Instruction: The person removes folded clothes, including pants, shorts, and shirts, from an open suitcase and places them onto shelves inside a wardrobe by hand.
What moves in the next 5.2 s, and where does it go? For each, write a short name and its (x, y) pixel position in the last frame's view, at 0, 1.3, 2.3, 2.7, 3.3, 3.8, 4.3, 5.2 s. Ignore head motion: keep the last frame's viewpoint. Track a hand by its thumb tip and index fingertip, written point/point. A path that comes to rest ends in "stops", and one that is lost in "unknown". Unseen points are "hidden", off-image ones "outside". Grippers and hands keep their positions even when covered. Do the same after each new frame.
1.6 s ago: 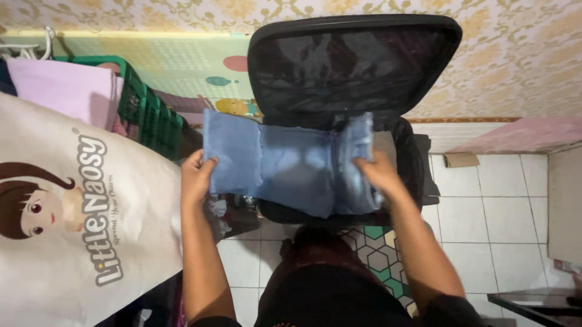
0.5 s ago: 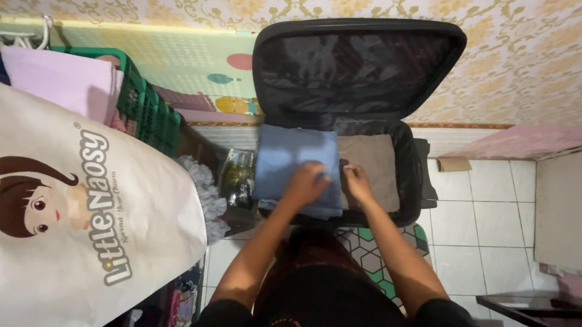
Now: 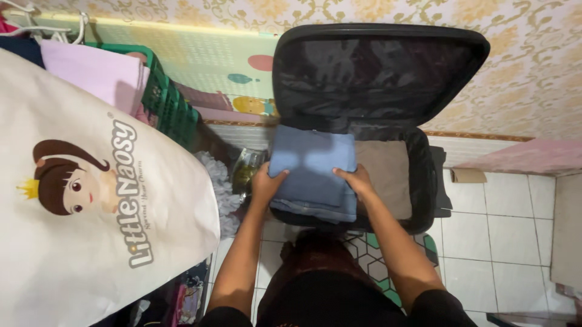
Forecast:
blue denim jeans: (313, 174) (272, 255) (149, 323) (132, 317) (93, 296) (89, 291) (86, 286) hidden
left hand: (286, 173)/(277, 164) (239, 268)/(245, 256) outside outside outside (48, 317)/(34, 320) (67, 306)/(57, 307) outside/(110, 325)
right hand: (336, 170)/(345, 167) (295, 240)/(290, 222) (154, 295)/(148, 286) (150, 295)/(126, 280) (93, 271)/(75, 262) (72, 260)/(58, 256) (81, 270)/(72, 264) (175, 271)/(168, 271)

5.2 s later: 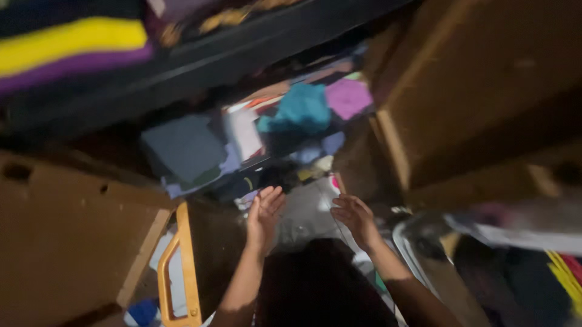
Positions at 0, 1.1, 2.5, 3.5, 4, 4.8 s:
left hand: (255, 197)/(272, 189) outside outside outside/(578, 294) outside outside
right hand: (354, 203)/(341, 196) outside outside outside outside outside

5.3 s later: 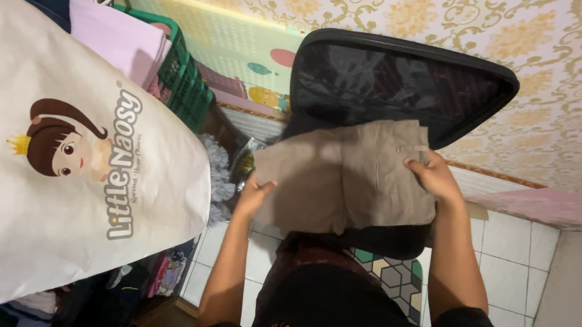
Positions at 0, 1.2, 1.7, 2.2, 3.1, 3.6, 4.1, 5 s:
khaki shorts: (343, 178) (321, 184) (331, 188) (336, 185) (308, 171) (279, 173) (313, 176) (322, 177)
left hand: (276, 182)/(270, 168) (245, 174)/(242, 172) (260, 173)/(260, 165) (283, 169)/(266, 145) (230, 152)/(225, 120) (235, 153)/(229, 126) (355, 194)/(347, 171) (298, 177)/(285, 162)
right hand: (409, 161)/(405, 151) (415, 188)/(403, 181) (407, 170)/(406, 168) (402, 169)/(402, 160) (392, 163)/(390, 154) (329, 183)/(350, 163) (375, 178)/(372, 177) (324, 187)/(335, 170)

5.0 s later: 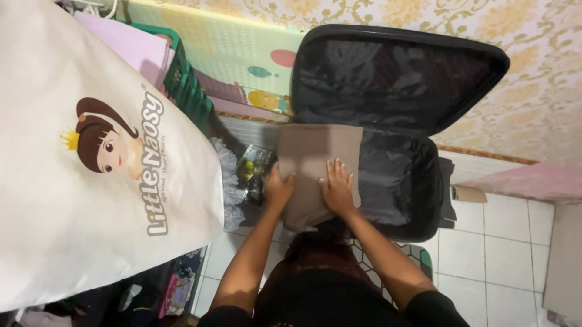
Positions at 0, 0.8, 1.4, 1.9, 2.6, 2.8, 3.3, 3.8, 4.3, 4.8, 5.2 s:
khaki shorts: (318, 171) (345, 181) (225, 304) outside (87, 314) (87, 310) (25, 298) (32, 288) hidden hidden hidden
left hand: (294, 174)/(279, 161) (324, 176)/(333, 170) outside/(185, 317) outside outside outside outside (14, 320)/(11, 318) outside outside (122, 306)/(142, 289)
right hand: (321, 180)/(330, 162) (337, 231)/(334, 233) (250, 268)/(241, 269) outside (116, 268)/(115, 270) (115, 264)/(108, 269) (15, 261)/(8, 260) (40, 267)/(30, 261) (72, 276)/(76, 276) (131, 302)/(127, 296) (211, 277)/(209, 270)

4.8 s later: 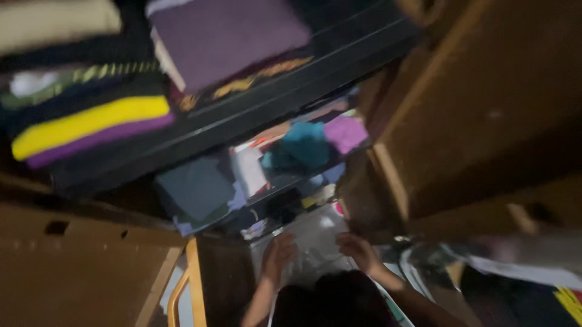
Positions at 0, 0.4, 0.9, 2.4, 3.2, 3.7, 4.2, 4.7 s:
black printed T-shirt: (564, 302) (564, 302) (564, 302) outside outside outside (452, 222) outside
left hand: (274, 241)/(286, 235) (372, 256)/(384, 254) outside (570, 310)/outside outside outside/(540, 313) (386, 202)/(383, 169) outside
right hand: (340, 247)/(335, 238) (459, 309)/(452, 297) outside outside outside outside (505, 219)/(495, 204) outside

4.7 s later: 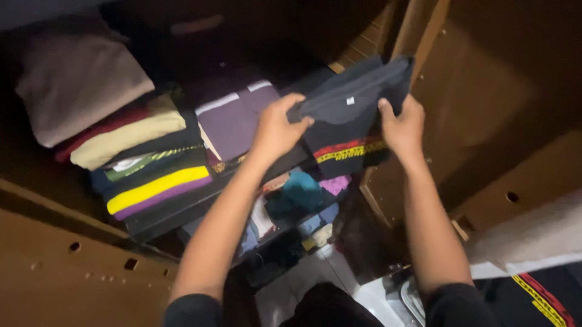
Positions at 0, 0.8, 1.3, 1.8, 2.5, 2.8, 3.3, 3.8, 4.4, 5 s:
black printed T-shirt: (350, 123) (322, 94) (326, 91) (325, 83) (341, 51) (341, 51) hidden hidden hidden hidden
black printed T-shirt: (541, 298) (541, 298) (541, 298) (541, 298) (541, 298) (541, 298) (541, 298) (541, 298) (509, 255) (511, 260)
left hand: (311, 120)/(303, 98) (292, 59)/(286, 51) (291, 72)/(286, 61) (310, 84)/(306, 72) (344, 104)/(339, 94) (370, 175)/(372, 163) (462, 269)/(466, 267) (498, 264)/(489, 252) (521, 267)/(513, 258) (501, 240)/(502, 252)
right hand: (383, 100)/(387, 92) (330, 65)/(332, 61) (324, 68)/(326, 63) (318, 85)/(319, 79) (342, 96)/(351, 82) (386, 184)/(382, 170) (535, 288)/(531, 277) (565, 305)/(567, 301) (542, 296)/(552, 280) (577, 292)/(581, 272)

